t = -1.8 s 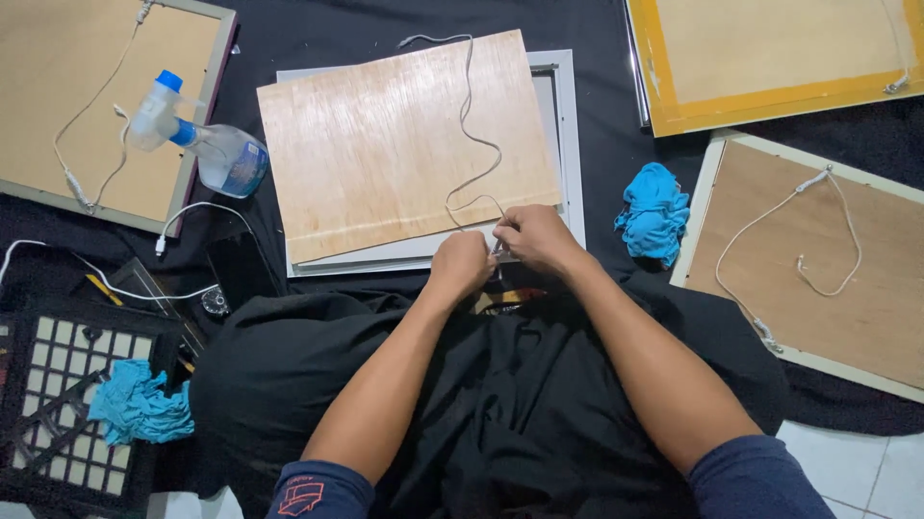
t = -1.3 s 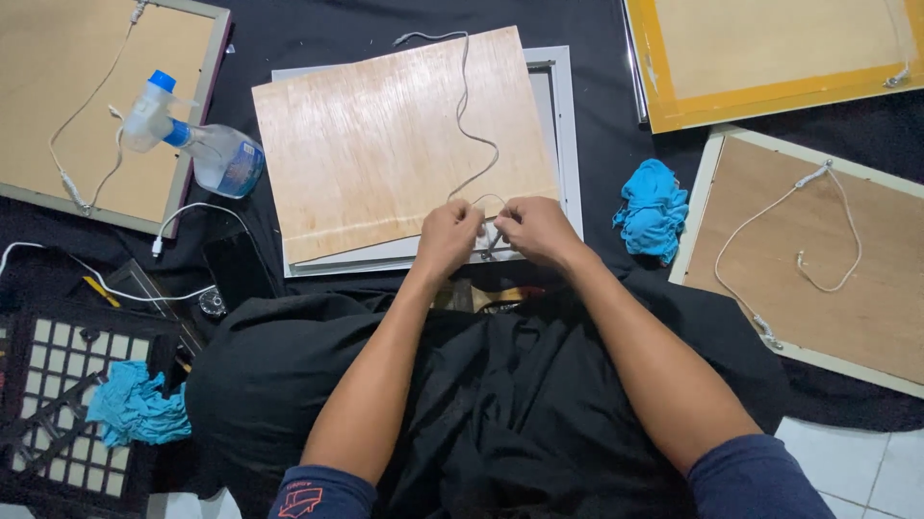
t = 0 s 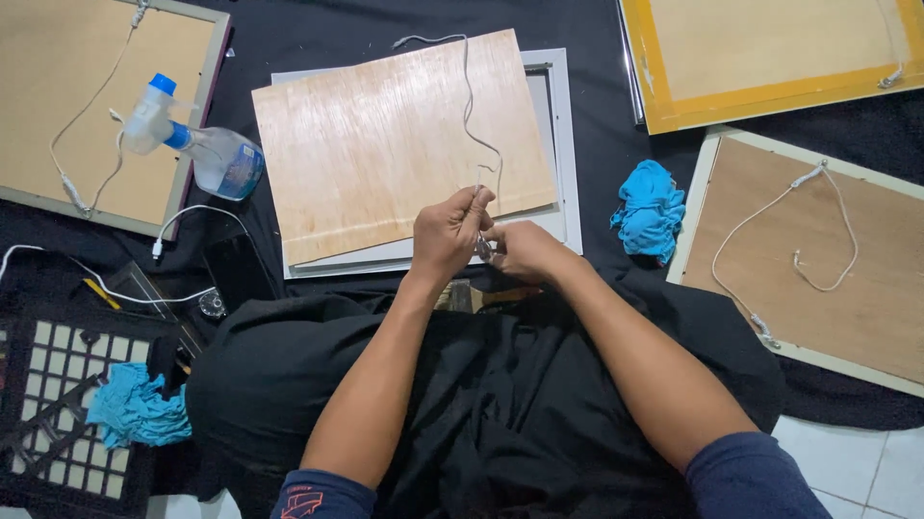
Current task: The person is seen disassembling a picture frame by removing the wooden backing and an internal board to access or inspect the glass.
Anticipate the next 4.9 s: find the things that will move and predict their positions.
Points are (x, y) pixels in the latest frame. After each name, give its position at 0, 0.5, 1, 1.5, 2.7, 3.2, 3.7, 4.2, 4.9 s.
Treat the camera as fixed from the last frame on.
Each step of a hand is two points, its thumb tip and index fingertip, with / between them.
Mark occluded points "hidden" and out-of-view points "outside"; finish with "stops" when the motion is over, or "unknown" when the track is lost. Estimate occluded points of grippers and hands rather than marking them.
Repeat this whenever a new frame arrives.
left hand: (485, 191)/(493, 203) (487, 190)/(496, 203) (494, 197)/(501, 219) (496, 197)/(501, 218) (494, 193)/(500, 206) (502, 199)/(507, 199) (485, 265)/(486, 258) (480, 262)/(475, 256) (506, 264)/(499, 238)
right hand: (494, 263)/(486, 247) (475, 284)/(473, 288) (480, 262)/(476, 254) (500, 258)/(495, 258) (521, 271)/(515, 276) (499, 243)/(502, 251) (500, 220)/(496, 232) stops

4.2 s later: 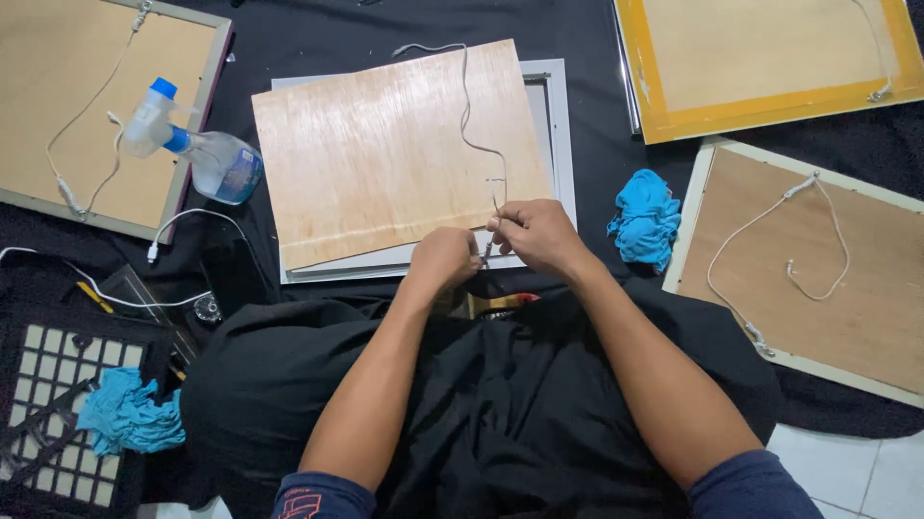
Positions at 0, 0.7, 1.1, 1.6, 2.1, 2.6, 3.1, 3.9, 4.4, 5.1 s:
left hand: (475, 262)/(471, 257) (501, 265)/(494, 239) (495, 252)/(492, 238) (481, 258)/(486, 257) (452, 199)/(466, 188) (496, 255)/(489, 242) (483, 254)/(479, 253) (442, 195)/(447, 201) (478, 250)/(474, 246) (495, 262)/(477, 258)
right hand: (495, 221)/(490, 236) (498, 215)/(492, 233) (501, 213)/(491, 222) (503, 211)/(495, 220) stops

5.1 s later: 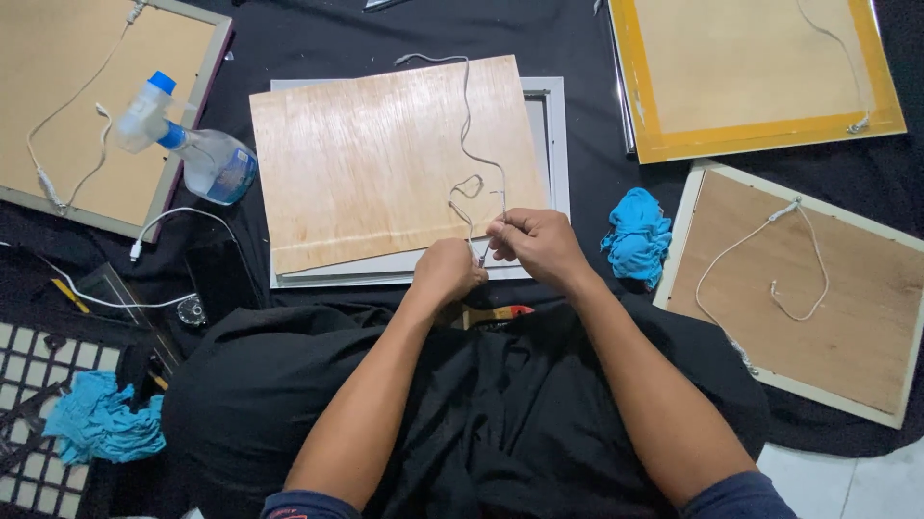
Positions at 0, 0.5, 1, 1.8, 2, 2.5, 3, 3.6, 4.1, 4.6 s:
thin white hanging cord: (504, 208) (502, 205) (502, 202) (505, 197) (503, 197) (505, 190) (515, 182) (498, 189) stops
left hand: (483, 278)/(465, 274) (478, 260)/(473, 265) (480, 268)/(466, 269) (464, 256)/(465, 233) (483, 266)/(477, 261) (480, 262)/(462, 268) (435, 202)/(443, 207) (473, 263)/(467, 261) (477, 263)/(466, 262) (482, 269)/(471, 271)
right hand: (498, 225)/(490, 236) (499, 222)/(489, 232) (499, 220)/(489, 230) (500, 215)/(491, 224) (499, 214)/(490, 224) (501, 212)/(491, 222) (510, 201)/(500, 209) (499, 204)/(490, 213) stops

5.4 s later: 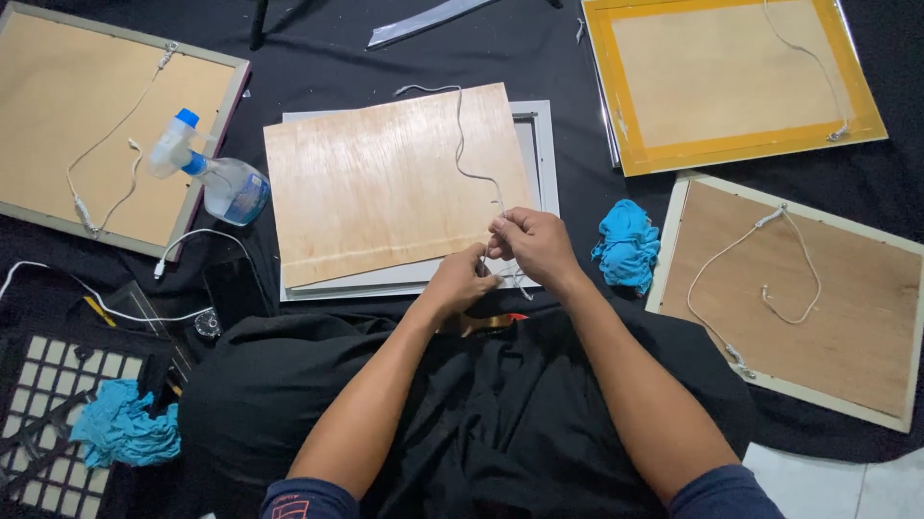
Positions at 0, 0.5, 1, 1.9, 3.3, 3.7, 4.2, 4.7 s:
left hand: (495, 281)/(491, 263) (477, 274)/(476, 270) (466, 251)/(470, 259) (474, 267)/(470, 254) (424, 194)/(424, 204) (490, 261)/(508, 233) (483, 272)/(487, 271) (467, 237)/(469, 251)
right hand: (499, 220)/(490, 231) (502, 216)/(493, 228) (503, 214)/(495, 226) (501, 210)/(493, 224) (510, 206)/(500, 218) stops

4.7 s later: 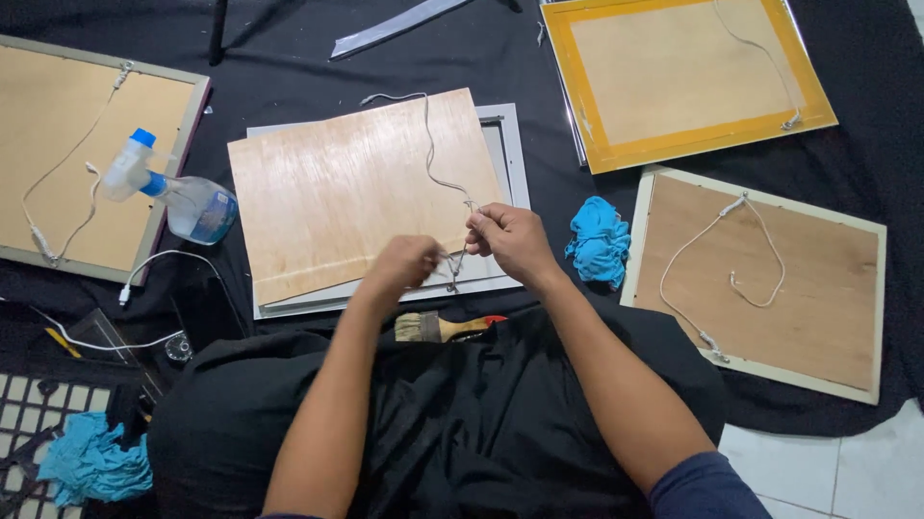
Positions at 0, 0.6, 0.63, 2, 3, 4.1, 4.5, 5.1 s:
thin white hanging cord: (471, 206) (470, 206) (471, 207) (474, 206) (471, 206) (444, 252) (382, 211) (434, 188)
left hand: (436, 247)/(439, 261) (467, 287)/(454, 267) (466, 288)/(454, 270) (385, 269)/(378, 271) (467, 279)/(469, 275) (435, 231)/(446, 225) (400, 228)/(415, 220) (394, 226)/(411, 216)
right hand: (476, 213)/(467, 226) (475, 213)/(467, 226) (475, 214)/(467, 226) (481, 208)/(472, 223) (473, 219)/(465, 229) (442, 355)/(443, 349) (438, 295)/(432, 246) (491, 259)/(490, 264)

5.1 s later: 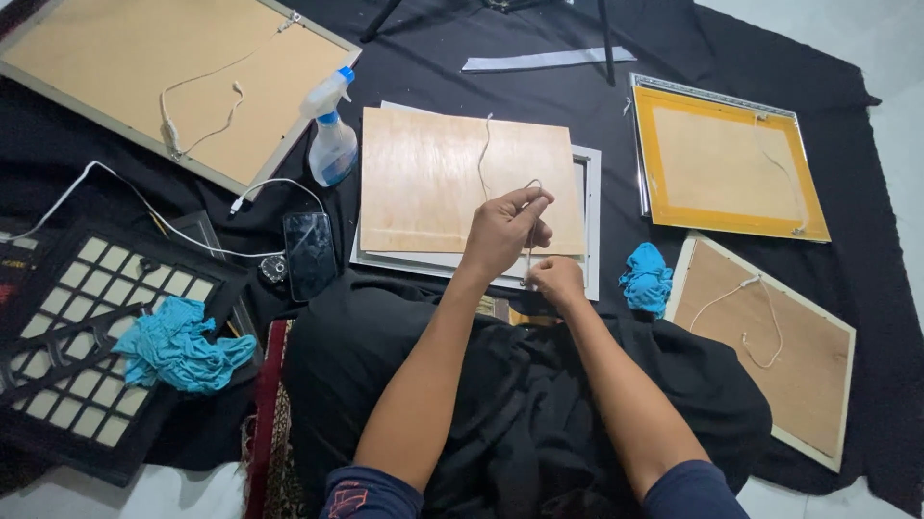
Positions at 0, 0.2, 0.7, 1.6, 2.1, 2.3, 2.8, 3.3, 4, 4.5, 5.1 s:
thin white hanging cord: (536, 195) (537, 192) (534, 187) (536, 185) (538, 185) (539, 183) (538, 185) (540, 189) (544, 185) (537, 183) (544, 229)
right hand: (536, 275)/(533, 279) (554, 271)/(549, 277) (516, 329)/(504, 337) (520, 267)/(529, 269) (521, 279)/(524, 280) (523, 273)/(530, 272) (520, 275)/(524, 275) (518, 287)/(517, 282) (505, 340)/(503, 349) (483, 307)/(497, 294) (541, 265)/(538, 275)

